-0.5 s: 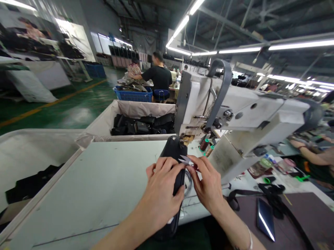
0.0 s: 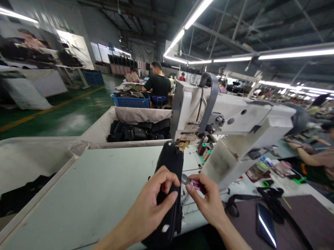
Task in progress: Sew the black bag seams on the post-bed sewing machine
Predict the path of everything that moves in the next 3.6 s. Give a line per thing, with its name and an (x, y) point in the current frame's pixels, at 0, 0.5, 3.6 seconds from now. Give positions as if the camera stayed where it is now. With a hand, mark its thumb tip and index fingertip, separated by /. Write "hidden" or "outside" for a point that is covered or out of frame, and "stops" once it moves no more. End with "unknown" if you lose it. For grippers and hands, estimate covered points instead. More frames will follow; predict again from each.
pink-handled thread snips: (192, 183) (189, 186) (183, 225)
left hand: (175, 191)/(179, 189) (172, 193)/(173, 191) (66, 198)/(59, 191)
right hand: (188, 187)/(188, 183) (187, 187)/(186, 187) (175, 220)/(183, 236)

